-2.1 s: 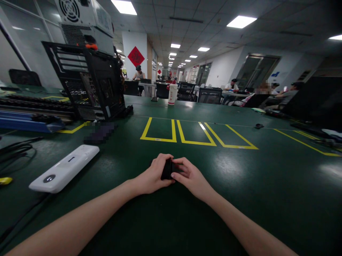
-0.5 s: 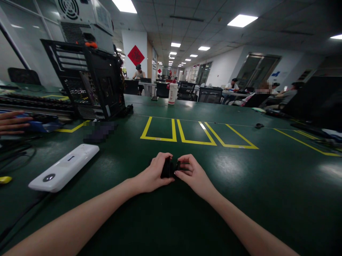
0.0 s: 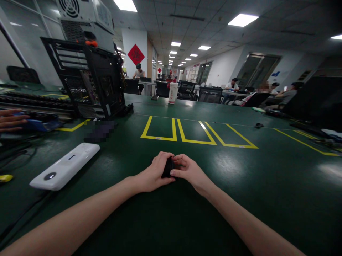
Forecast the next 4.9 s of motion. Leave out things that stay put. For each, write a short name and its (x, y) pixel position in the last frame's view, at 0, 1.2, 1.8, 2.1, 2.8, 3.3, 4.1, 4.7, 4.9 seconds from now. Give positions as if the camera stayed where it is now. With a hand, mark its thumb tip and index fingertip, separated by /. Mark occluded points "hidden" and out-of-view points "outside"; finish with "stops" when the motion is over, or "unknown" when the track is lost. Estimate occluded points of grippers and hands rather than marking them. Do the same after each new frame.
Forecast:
right hand: (171, 173)/(173, 161) (173, 173)/(172, 164) (173, 173)/(172, 164) (174, 169)/(173, 164) (173, 169)/(172, 161) (175, 167)/(173, 163) (174, 171)/(172, 162) (174, 175)/(173, 164) (174, 171)/(174, 165)

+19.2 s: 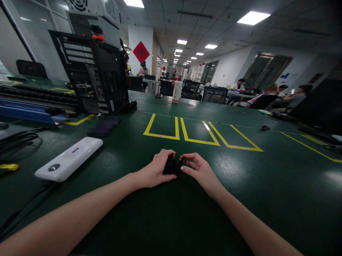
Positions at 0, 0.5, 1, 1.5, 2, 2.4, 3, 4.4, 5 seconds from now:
small black cap: (182, 162) (175, 166) (176, 164) stops
right hand: (182, 169)/(183, 158) (177, 164)/(174, 160) (176, 170)/(175, 161) (176, 169)/(175, 162) (176, 167)/(174, 161) stops

